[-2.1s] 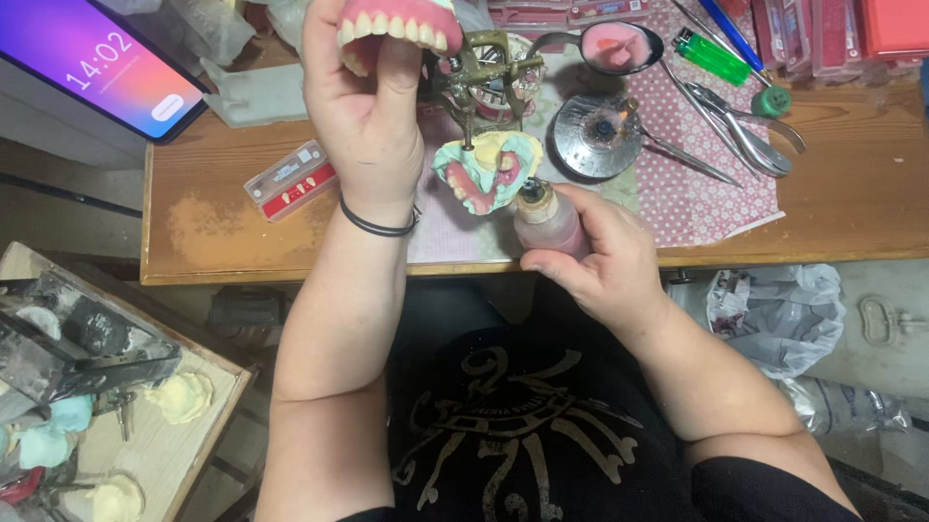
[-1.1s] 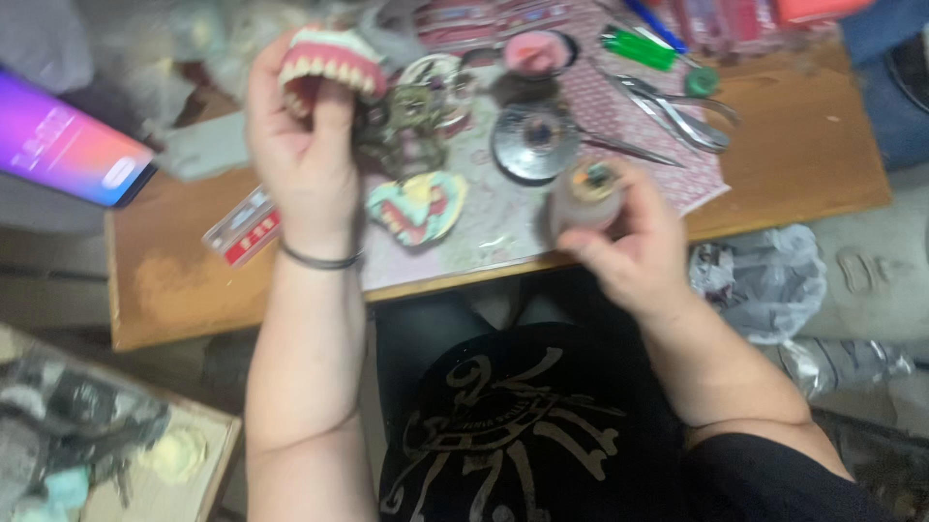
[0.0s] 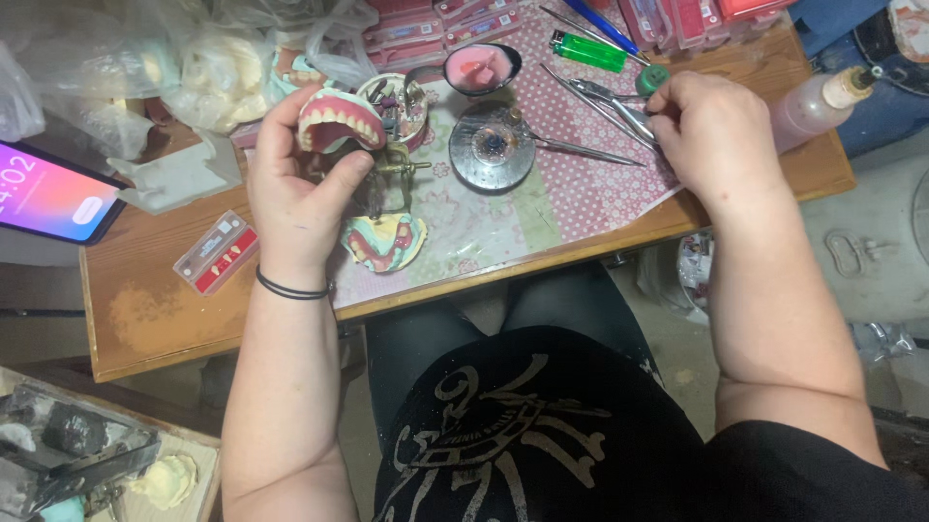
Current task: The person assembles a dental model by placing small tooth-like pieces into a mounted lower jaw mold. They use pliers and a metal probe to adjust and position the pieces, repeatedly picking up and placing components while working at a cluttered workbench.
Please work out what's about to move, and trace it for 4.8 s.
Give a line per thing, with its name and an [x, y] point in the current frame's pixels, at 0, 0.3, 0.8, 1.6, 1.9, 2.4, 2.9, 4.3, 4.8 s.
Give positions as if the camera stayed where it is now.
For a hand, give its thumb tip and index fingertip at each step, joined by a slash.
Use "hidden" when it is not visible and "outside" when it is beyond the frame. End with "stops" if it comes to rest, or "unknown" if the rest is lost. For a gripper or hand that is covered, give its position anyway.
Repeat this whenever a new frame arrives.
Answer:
brass articulator with denture models: [372, 177] [372, 177] [370, 181] [364, 177] [368, 176] [370, 179] [330, 183] [322, 192] [341, 191]
flat metal scalpel: [610, 101] [610, 101] [703, 147] [443, 243] [427, 242] [423, 248] [400, 251] [389, 265] [392, 263]
left hand: [368, 154]/[314, 90] [369, 154]/[304, 89] [353, 216]/[277, 152] [411, 264]/[347, 205] [411, 263]/[348, 206] [406, 265]/[349, 212] [385, 272]/[301, 244] [383, 280]/[297, 279] [388, 277]/[307, 277]
right hand: [664, 117]/[658, 111] [683, 142]/[675, 122] [726, 173]/[714, 137] [452, 253]/[452, 245] [431, 246]/[453, 250] [424, 252]/[460, 268] [404, 258]/[431, 273] [380, 261]/[419, 298] [389, 263]/[430, 298]

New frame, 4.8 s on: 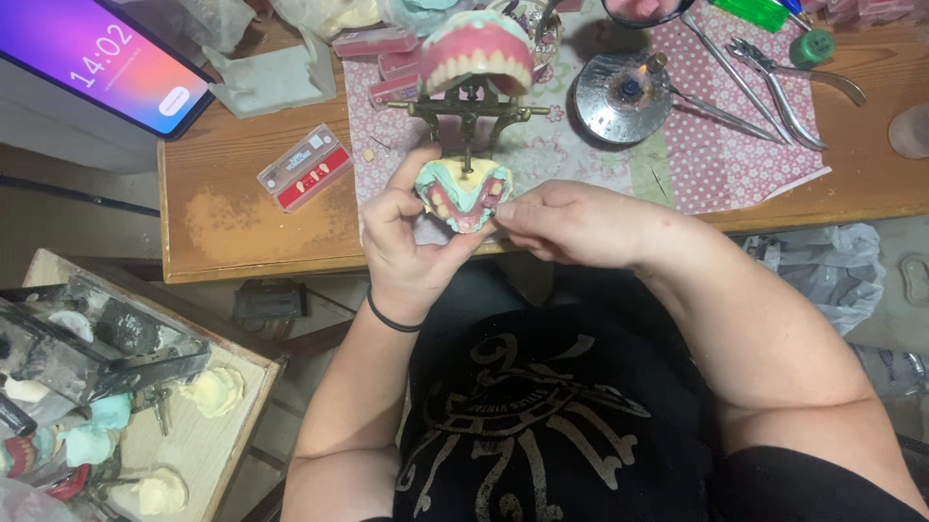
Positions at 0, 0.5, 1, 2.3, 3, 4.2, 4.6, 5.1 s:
brass articulator with denture models: [467, 119] [464, 110] [464, 96] [492, 99] [469, 103] [462, 95] stops
flat metal scalpel: [493, 210] [618, 170] [812, 151] outside outside [768, 61] stops
left hand: [494, 223]/[416, 208] [469, 229]/[394, 187] [482, 215]/[420, 178] [493, 198]/[458, 170] [470, 196]/[432, 156] [346, 238]/[362, 225] [348, 232]/[357, 222] [375, 198]/[368, 173]
right hand: [499, 208]/[539, 252] [628, 177]/[616, 236] [813, 155]/[815, 216] outside outside [816, 86]/[802, 126] [844, 147]/[815, 174] [831, 235]/[817, 235]

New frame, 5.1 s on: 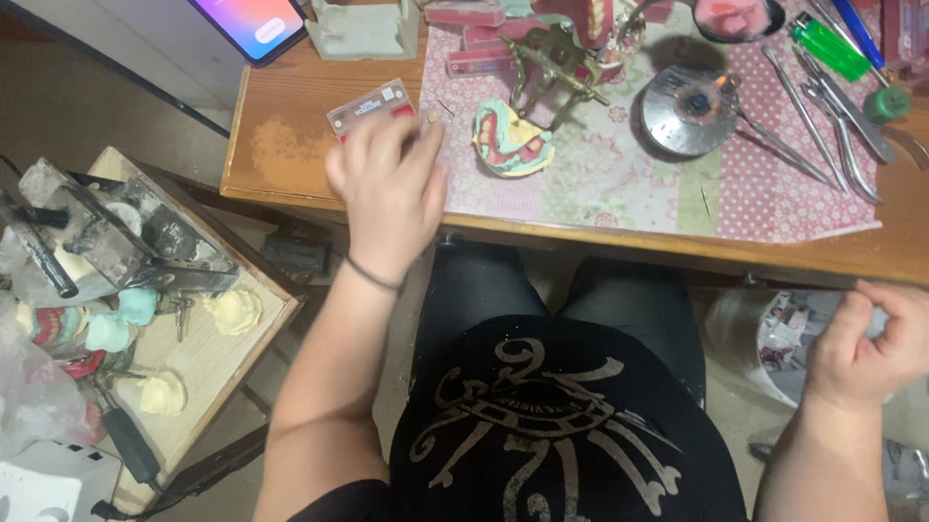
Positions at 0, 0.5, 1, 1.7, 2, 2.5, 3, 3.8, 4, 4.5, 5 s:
metal pliers: [853, 136] [853, 136] [838, 117] outside outside [640, 171] [620, 188] [644, 190] [571, 226] stops
left hand: [441, 154]/[441, 129] [469, 163]/[477, 145] [461, 218]/[464, 224] [432, 199]/[434, 212] [517, 174]/[501, 176] [551, 218]/[563, 215] [568, 249]/[564, 217] [517, 205]/[509, 208] [523, 208]/[515, 206] [534, 214]/[522, 213] [531, 216]/[520, 218]
right hand: [872, 291]/[858, 290] [857, 238]/[830, 259] [863, 160]/[880, 167] outside [904, 170]/[833, 188] [585, 198]/[588, 194] [586, 219]/[584, 224] [614, 208]/[606, 208] [570, 240]/[546, 241] [576, 238]/[544, 236] [580, 238]/[547, 241]

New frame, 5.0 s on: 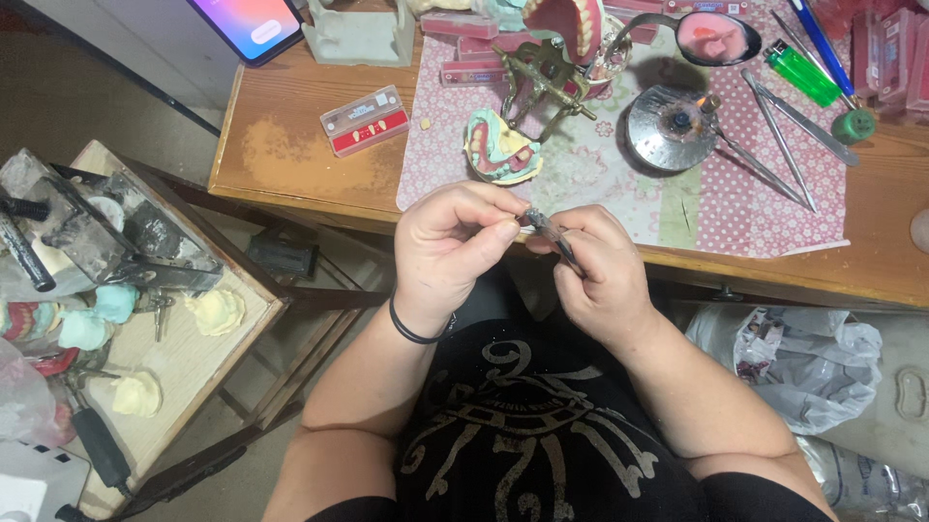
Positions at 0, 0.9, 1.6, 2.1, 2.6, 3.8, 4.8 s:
metal pliers: [553, 239] [563, 248] [558, 260] [562, 267] [558, 264] [586, 224] [573, 255]
left hand: [519, 225]/[508, 227] [534, 239]/[530, 218] [537, 256]/[534, 254] [536, 258]/[530, 253] [542, 265]/[538, 260] [534, 252]/[544, 238] [542, 263]/[540, 251]
right hand: [566, 248]/[534, 249] [576, 255]/[544, 273] [560, 250]/[542, 275] [565, 265]/[545, 293] [555, 250]/[549, 272] [550, 257]/[542, 240] [555, 250]/[564, 266]

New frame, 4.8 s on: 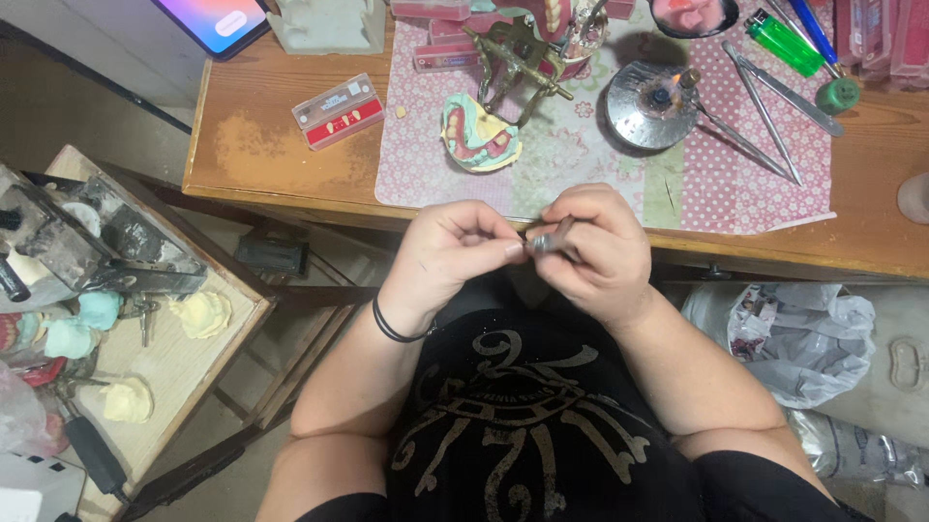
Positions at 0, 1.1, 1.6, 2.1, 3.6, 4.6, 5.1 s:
metal pliers: [553, 238] [528, 246] [528, 249] [534, 245] [546, 270] [685, 176] [723, 177]
small artificial tooth: hidden [492, 224] [489, 224] [498, 225] hidden [517, 197] [550, 205]
left hand: [523, 247]/[521, 235] [489, 224]/[487, 226] [488, 227]/[489, 231] [493, 225]/[492, 215] [497, 262]/[500, 256] [510, 206]/[511, 199] [542, 214]/[545, 205]
right hand: [534, 233]/[544, 249] [543, 293]/[496, 264] [548, 288]/[507, 272] [550, 273]/[518, 272] [571, 282]/[556, 299] [683, 186]/[715, 192] [540, 220]/[544, 193]

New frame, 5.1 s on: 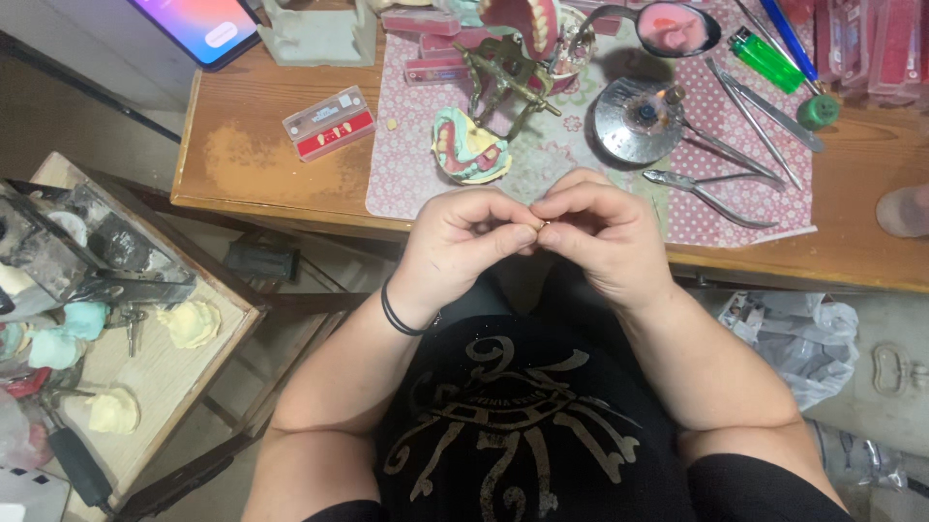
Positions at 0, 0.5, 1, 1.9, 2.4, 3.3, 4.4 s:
small artificial tooth: [541, 223] [522, 204] [502, 184] hidden hidden hidden hidden
left hand: [534, 232]/[537, 223] [500, 195]/[494, 182] [494, 196]/[495, 185] [486, 187]/[462, 156] [466, 183]/[455, 159] [458, 167]/[452, 156] [446, 175]/[451, 153]
right hand: [531, 238]/[536, 212] [535, 170]/[534, 162] [497, 182]/[509, 191] [531, 160]/[532, 165] [484, 165]/[481, 159] [473, 164]/[463, 155] [468, 171]/[470, 174]

